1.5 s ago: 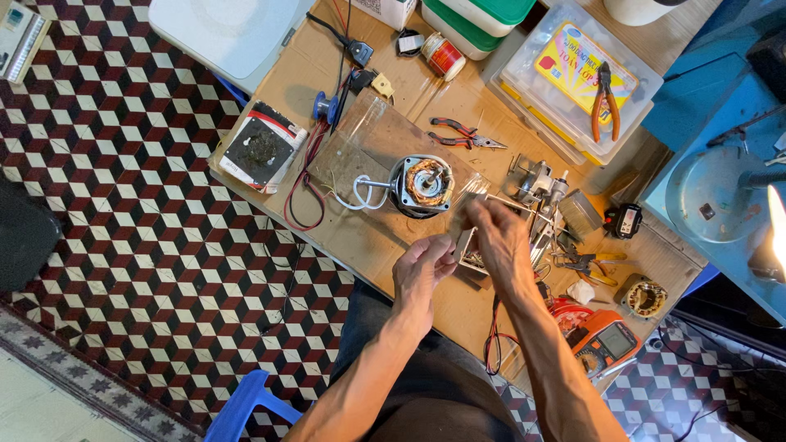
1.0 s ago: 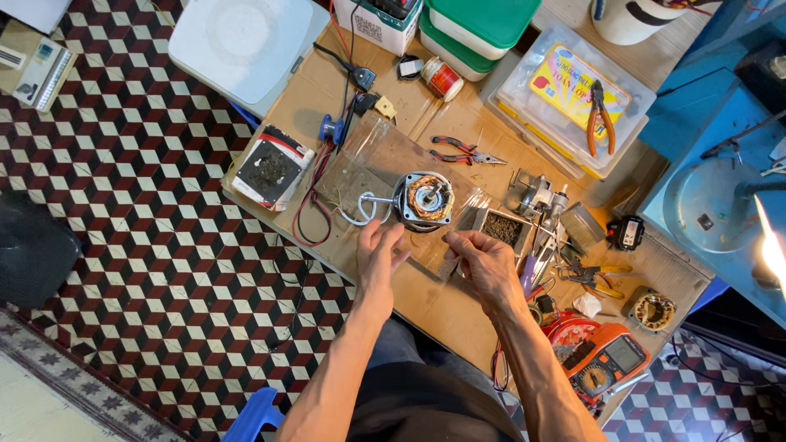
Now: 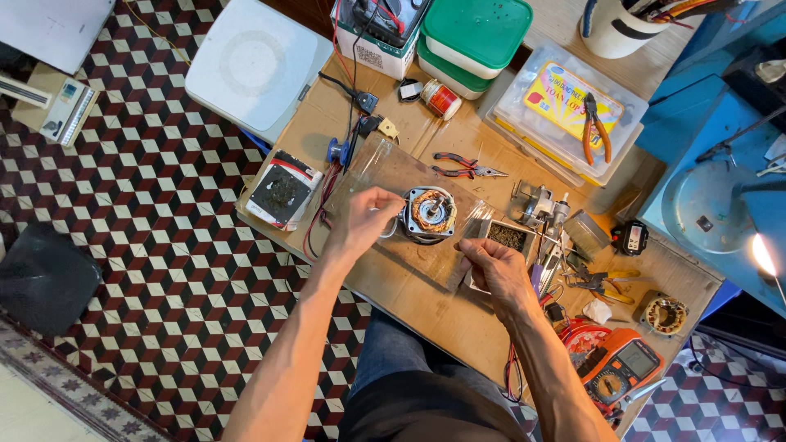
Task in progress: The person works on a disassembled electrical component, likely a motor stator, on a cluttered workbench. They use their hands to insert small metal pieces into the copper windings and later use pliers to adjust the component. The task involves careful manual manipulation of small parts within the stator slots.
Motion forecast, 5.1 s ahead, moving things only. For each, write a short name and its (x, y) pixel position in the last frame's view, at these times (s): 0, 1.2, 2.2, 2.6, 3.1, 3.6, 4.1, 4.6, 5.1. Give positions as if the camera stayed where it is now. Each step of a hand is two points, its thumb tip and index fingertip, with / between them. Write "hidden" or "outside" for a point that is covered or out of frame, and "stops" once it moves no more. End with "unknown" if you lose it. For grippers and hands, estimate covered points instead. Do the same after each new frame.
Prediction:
thin pale lacing thread: (442, 236) (486, 258) (455, 234) (464, 253) (456, 260) (446, 259) (456, 262) (461, 239) (451, 266)
left hand: (399, 205)/(396, 206) (469, 273)/(468, 275) (497, 382)/(499, 373) (439, 259)/(438, 237) (449, 230)/(446, 217) (449, 226)/(446, 216) (446, 227)/(444, 222) (444, 227)/(442, 225) (452, 229)/(448, 217)
right hand: (465, 243)/(465, 257) (505, 252)/(485, 270) (468, 237)/(460, 243) (487, 262)/(473, 267) (473, 287)/(465, 278) (457, 288)/(453, 281) (482, 278)/(463, 276) (492, 253)/(473, 250) (461, 294)/(458, 284)

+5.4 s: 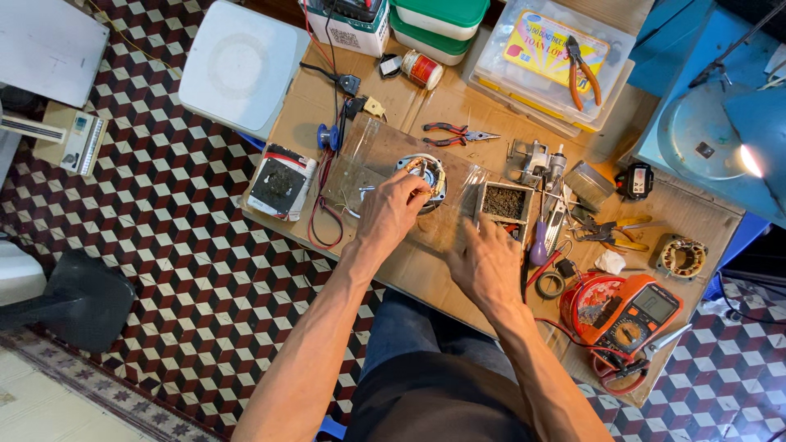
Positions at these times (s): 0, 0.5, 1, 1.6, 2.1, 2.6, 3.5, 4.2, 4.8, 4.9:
thin pale lacing thread: (452, 217) (433, 211) (427, 205) (436, 204) (433, 208) stops
left hand: (428, 195)/(423, 187) (428, 198)/(424, 189) (425, 199)/(426, 191) (424, 204)/(425, 195) (427, 204)/(425, 200) stops
right hand: (453, 253)/(466, 220) (438, 210)/(437, 216) (441, 209)/(431, 213) (444, 211)/(447, 203) (445, 225)/(437, 207) (441, 228)/(435, 212) (449, 219)/(445, 223) (442, 210)/(439, 221) stops

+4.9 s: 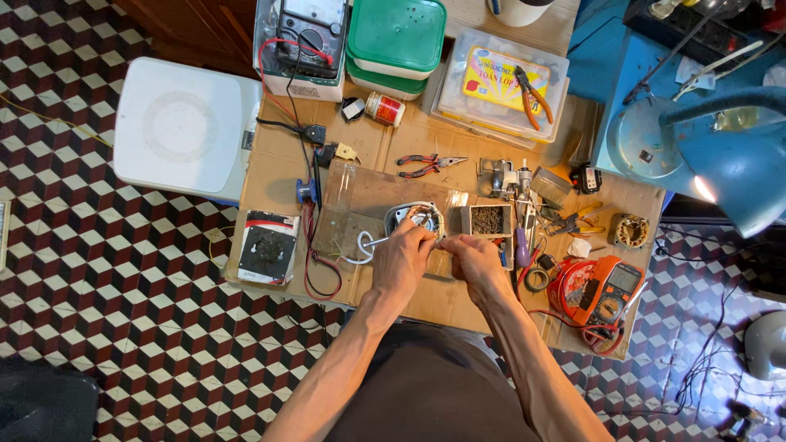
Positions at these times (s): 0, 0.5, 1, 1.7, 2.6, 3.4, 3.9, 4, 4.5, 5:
thin pale lacing thread: (438, 242) (435, 242) (434, 243) (450, 261) (486, 257) (549, 275) (513, 247) (522, 231) (504, 285) (458, 258)
left hand: (433, 242)/(429, 238) (431, 240)/(424, 231) (430, 242)/(424, 233) (435, 240)/(430, 231) (443, 238)/(439, 235) (436, 230)/(430, 228) (464, 266)/(463, 258) (476, 281)/(473, 275) (464, 307)/(460, 307) (476, 302)/(475, 301)
right hand: (446, 240)/(441, 246) (441, 240)/(443, 255) (437, 244)/(437, 258) (464, 265)/(461, 281) (520, 264)/(510, 275) (627, 303)/(616, 305) (565, 303)/(571, 298) (563, 277)/(566, 270) (557, 288)/(557, 288) (452, 239)/(449, 236)

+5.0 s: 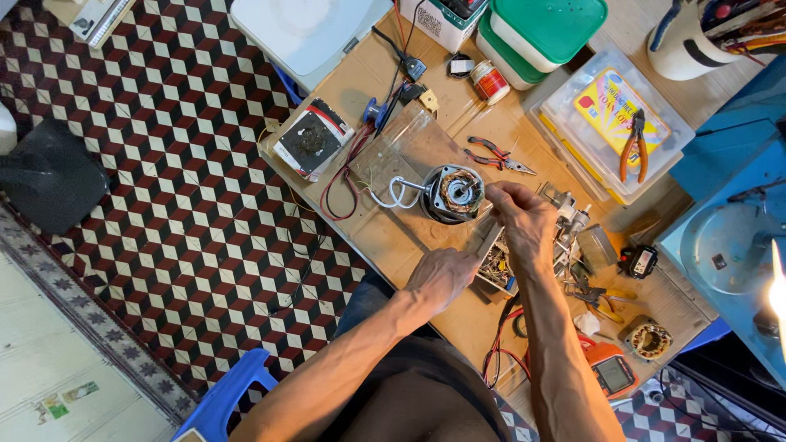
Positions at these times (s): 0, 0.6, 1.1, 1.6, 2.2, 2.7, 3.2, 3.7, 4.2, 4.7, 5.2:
thin pale lacing thread: (484, 215) (470, 187) (471, 187) (471, 185) (473, 187) (480, 188) (486, 184) (487, 186) (488, 188) (496, 184) (488, 219)
left hand: (467, 274)/(468, 272) (476, 268)/(470, 268) (473, 274)/(470, 273) (473, 277)/(471, 272) (478, 282)/(477, 270) (453, 220)/(459, 228) (472, 217)/(482, 223) (477, 218)/(483, 226) (479, 218)/(485, 227) (480, 226)/(479, 236) (478, 235)/(481, 217)
right hand: (492, 190)/(490, 189) (481, 186)/(480, 184) (480, 187)/(481, 184) (479, 189)/(480, 183) (478, 193)/(480, 187) (487, 189)/(487, 184) (495, 189)/(496, 183) (495, 187)/(497, 181) (495, 187)/(497, 183) (506, 186)/(506, 187) (499, 223)/(496, 231)

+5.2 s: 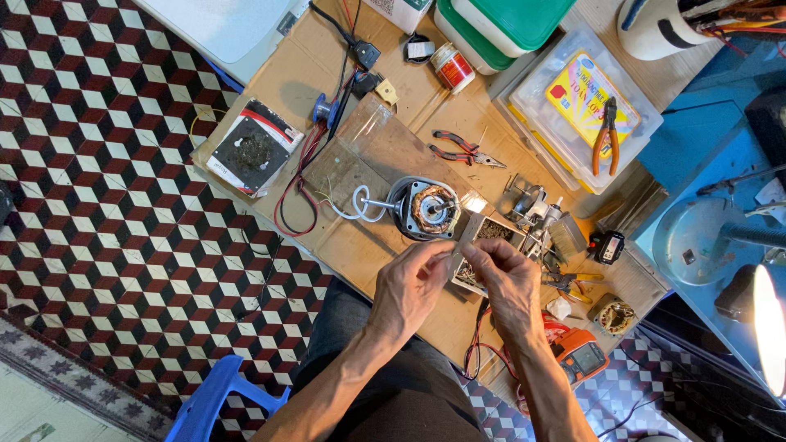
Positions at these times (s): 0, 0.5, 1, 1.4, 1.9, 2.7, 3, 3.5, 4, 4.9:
thin pale lacing thread: (458, 246) (465, 290) (474, 324) (463, 323) (446, 313) (462, 244) (475, 298) (474, 283) (487, 321) (438, 222)
left hand: (449, 265)/(451, 245) (459, 296)/(459, 296) (455, 337)/(453, 342) (459, 337)/(453, 329) (434, 322)/(440, 327) (432, 254)/(436, 234) (417, 237)/(429, 239) (433, 264)/(429, 274) (426, 242)/(434, 237) (433, 248)/(438, 240)
right hand: (470, 250)/(468, 255) (476, 289)/(470, 292) (493, 312)/(486, 318) (469, 321)/(465, 323) (456, 305)/(452, 310) (486, 252)/(480, 259) (491, 332)/(486, 340) (532, 330)/(516, 329) (587, 420)/(572, 422) (444, 207)/(444, 208)

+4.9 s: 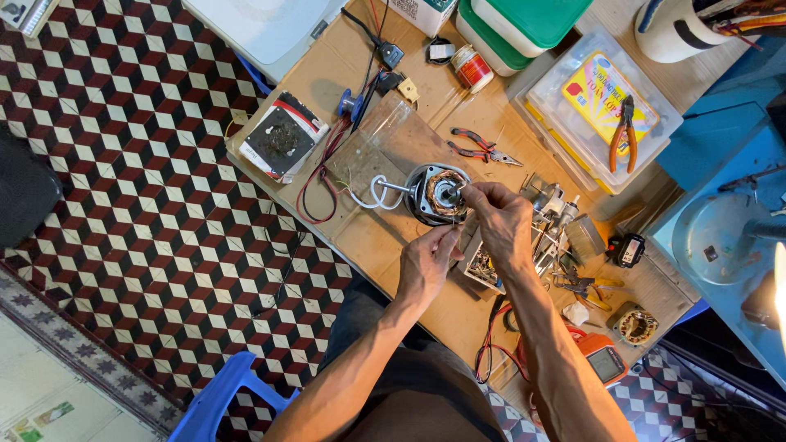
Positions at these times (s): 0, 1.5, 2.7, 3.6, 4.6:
thin pale lacing thread: (461, 206) (444, 210) (477, 217) (459, 222) (438, 263)
left hand: (455, 233)/(460, 228) (436, 233)/(441, 233) (439, 228)/(445, 231) (425, 252)/(430, 254) (443, 282)/(438, 279)
right hand: (468, 189)/(467, 192) (454, 203)/(451, 206) (511, 211)/(493, 212) (494, 206)/(487, 208) (454, 269)/(442, 257)

